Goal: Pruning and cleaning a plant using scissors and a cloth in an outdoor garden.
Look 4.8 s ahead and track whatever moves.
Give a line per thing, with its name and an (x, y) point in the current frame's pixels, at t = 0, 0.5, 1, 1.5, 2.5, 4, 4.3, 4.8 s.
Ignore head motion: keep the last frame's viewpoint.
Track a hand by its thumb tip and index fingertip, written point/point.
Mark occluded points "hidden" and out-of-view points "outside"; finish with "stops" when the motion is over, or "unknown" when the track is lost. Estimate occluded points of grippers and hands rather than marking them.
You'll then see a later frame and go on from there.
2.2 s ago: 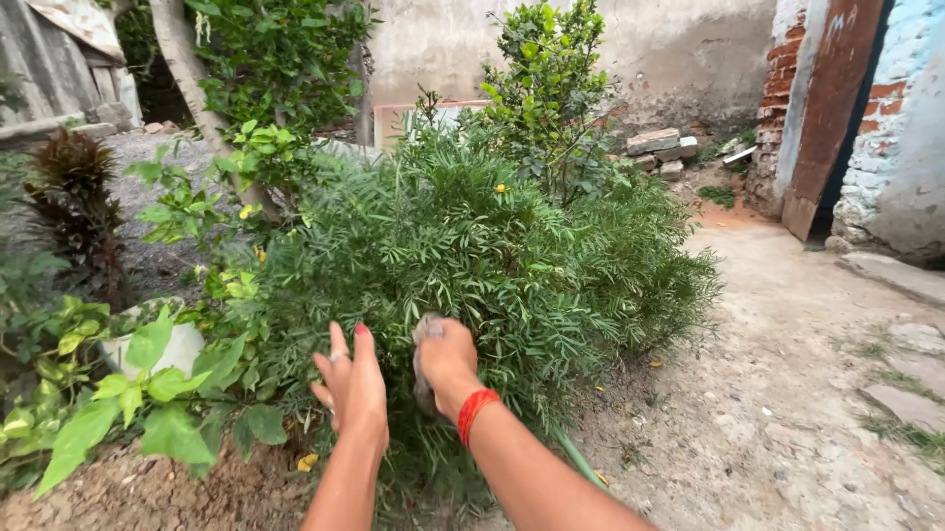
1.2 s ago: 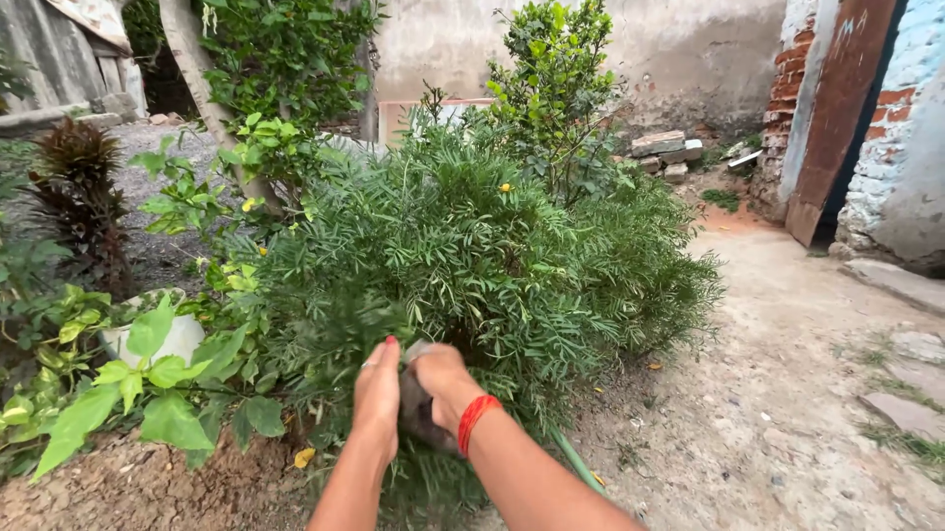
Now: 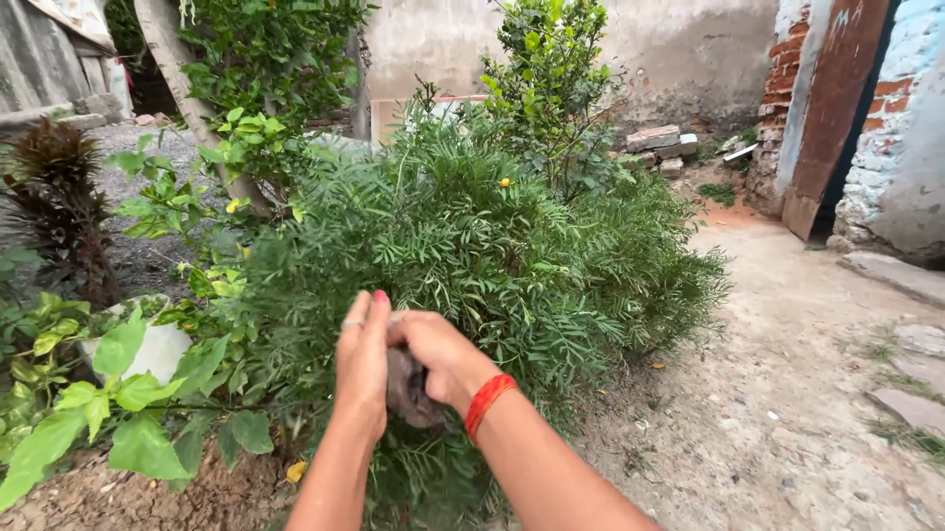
grey-brown cloth: (408, 383) (404, 369) (416, 355) (426, 426) (420, 416) (373, 366) (370, 356) (353, 318)
left hand: (377, 296)/(369, 294) (380, 335)/(353, 330) (344, 316)/(289, 313) (396, 339)/(374, 341) (385, 328)/(402, 328) (337, 349)/(319, 333) (341, 324)/(334, 303) (327, 319)/(321, 306)
right hand: (384, 335)/(374, 330) (395, 354)/(393, 332) (416, 316)/(412, 312) (397, 357)/(388, 373) (395, 348)/(386, 362) (375, 338)/(367, 327) (353, 330)/(345, 330) (352, 324)/(345, 308)

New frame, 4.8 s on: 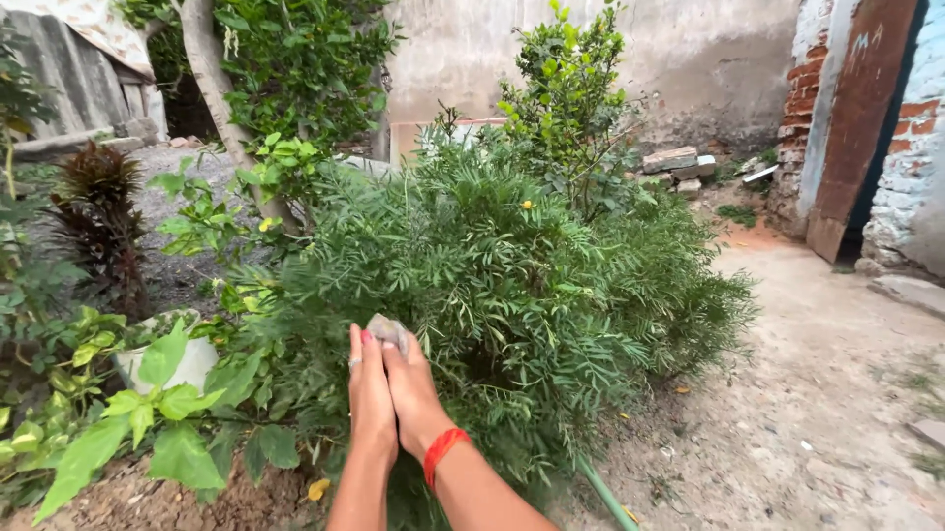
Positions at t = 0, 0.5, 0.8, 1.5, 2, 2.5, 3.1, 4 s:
grey-brown cloth: (388, 336) (387, 311) (401, 333) (467, 313) (437, 365) (456, 315) (448, 387) (468, 425)
left hand: (365, 337)/(357, 324) (341, 302)/(340, 279) (372, 334)/(362, 319) (372, 367)/(322, 351) (423, 366)/(405, 353) (386, 357)/(345, 346) (417, 331)/(403, 313) (438, 356)/(417, 345)
right hand: (388, 342)/(380, 327) (403, 302)/(394, 283) (400, 340)/(414, 318) (470, 324)/(475, 297) (424, 363)/(414, 372) (462, 326)/(458, 309) (423, 332)/(407, 345) (437, 345)/(424, 360)

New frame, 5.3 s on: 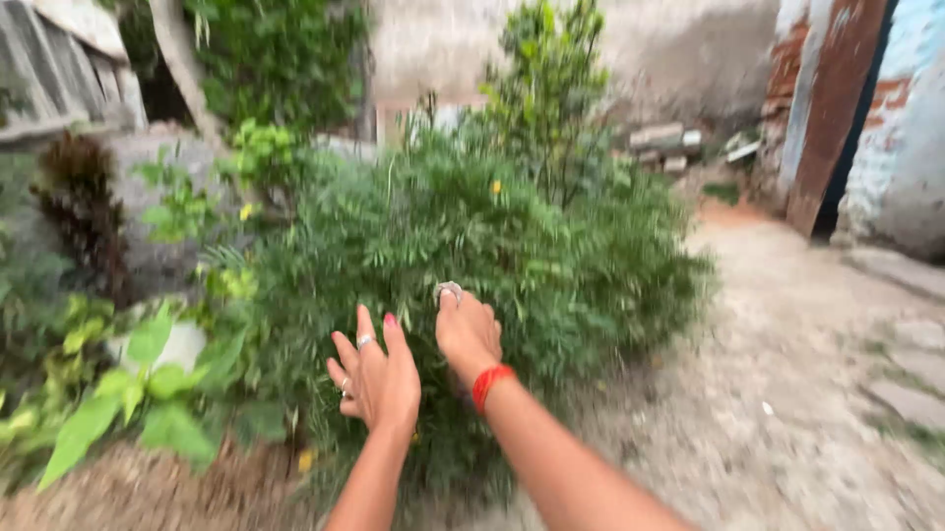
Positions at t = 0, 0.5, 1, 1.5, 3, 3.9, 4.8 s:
grey-brown cloth: (447, 296) (432, 382) (450, 323) (427, 421) (443, 306) (413, 315) (385, 332)
left hand: (392, 322)/(357, 309) (409, 338)/(400, 340) (394, 363)/(343, 362) (399, 353)/(417, 347) (402, 334)/(363, 313) (381, 317)/(360, 291) (364, 318)/(355, 295)
right hand: (448, 291)/(457, 300) (416, 339)/(399, 363) (449, 326)/(449, 321) (413, 345)/(394, 367) (445, 319)/(440, 302) (424, 274)/(408, 267) (384, 309)/(367, 304)

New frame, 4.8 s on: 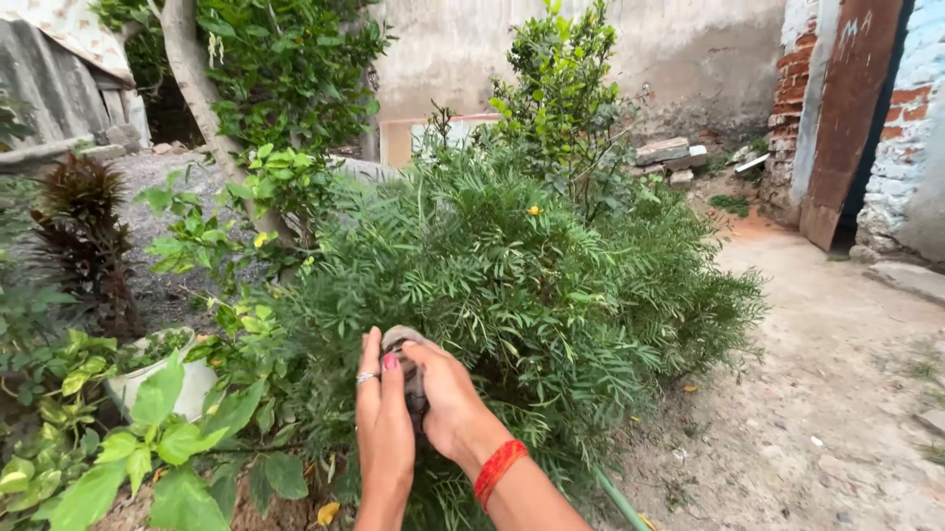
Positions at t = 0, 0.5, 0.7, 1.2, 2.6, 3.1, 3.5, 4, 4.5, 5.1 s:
grey-brown cloth: (409, 372) (400, 361) (397, 356) (435, 374) (442, 334) (372, 366) (376, 352) (410, 370) (421, 335) (413, 353)
left hand: (387, 358)/(373, 329) (368, 364)/(360, 348) (366, 362)/(367, 340) (378, 370)/(359, 354) (366, 338)/(357, 330) (389, 360)/(397, 354) (353, 354)/(347, 338) (409, 372)/(396, 342) (401, 345)/(378, 310) (399, 358)/(391, 332)
right hand: (407, 345)/(388, 339) (386, 380)/(412, 356) (387, 378)/(392, 359) (435, 371)/(445, 355) (470, 288)/(461, 271) (406, 348)/(370, 360) (423, 354)/(426, 306) (426, 369)/(400, 367) (452, 338)/(448, 299) (417, 361)/(394, 366)

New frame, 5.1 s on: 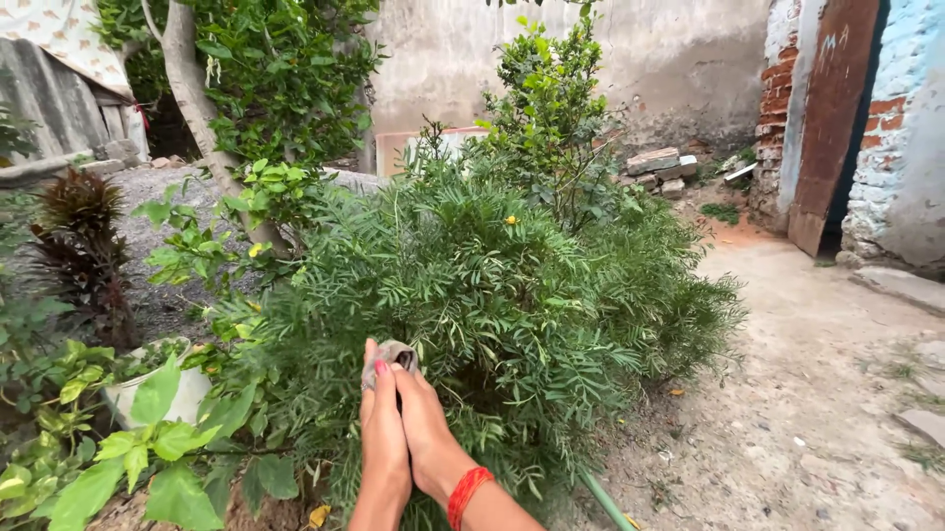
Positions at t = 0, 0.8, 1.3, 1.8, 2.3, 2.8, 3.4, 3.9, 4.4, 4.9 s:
grey-brown cloth: (393, 361) (363, 380) (403, 358) (410, 383) (455, 375) (449, 370) (417, 361) (391, 350) (343, 379) (339, 373)
left hand: (379, 365)/(373, 342) (365, 385)/(379, 377) (386, 366)/(361, 325) (404, 385)/(418, 375) (439, 381)/(409, 351) (444, 375)/(452, 371) (399, 367)/(366, 338) (375, 347)/(379, 327) (318, 385)/(283, 361) (325, 384)/(346, 371)
right hand: (397, 368)/(375, 374) (377, 380)/(367, 360) (426, 355)/(418, 338) (423, 383)/(398, 388) (478, 364)/(492, 341) (455, 366)/(428, 378) (444, 359)/(452, 323) (400, 341)/(367, 352) (368, 371)/(395, 333) (344, 379)/(322, 387)

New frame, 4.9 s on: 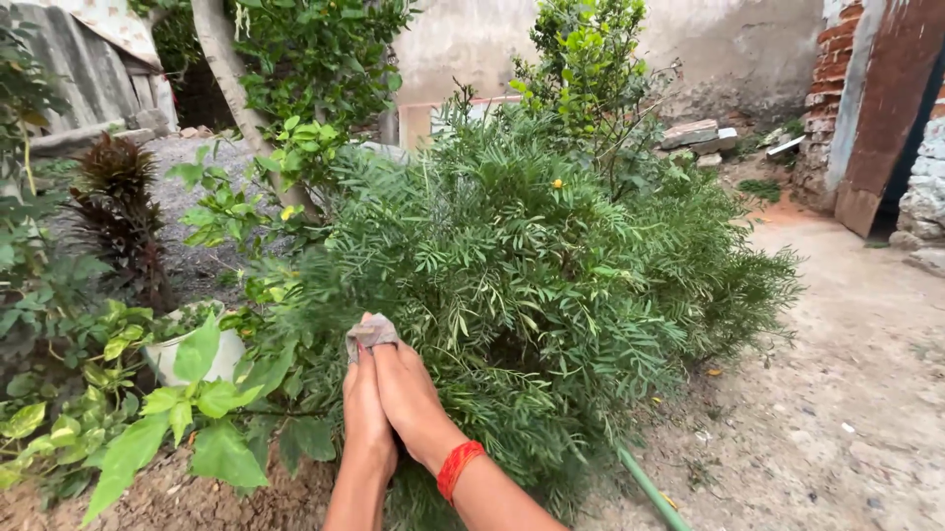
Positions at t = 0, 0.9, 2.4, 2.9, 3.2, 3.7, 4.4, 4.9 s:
grey-brown cloth: (372, 335) (415, 334) (399, 289) (410, 349) (398, 332) (419, 256) (375, 354) (393, 352)
left hand: (358, 345)/(378, 334) (405, 322)/(426, 340) (374, 288)/(387, 266) (384, 338)/(376, 324) (373, 317)/(382, 304) (341, 257)/(342, 263) (342, 357)/(386, 335) (348, 374)/(395, 339)
right hand: (379, 340)/(356, 348) (422, 332)/(391, 350) (418, 289)/(401, 298) (421, 347)/(450, 314) (396, 329)/(381, 322) (431, 273)/(439, 227) (384, 372)/(360, 343) (408, 367)/(410, 333)

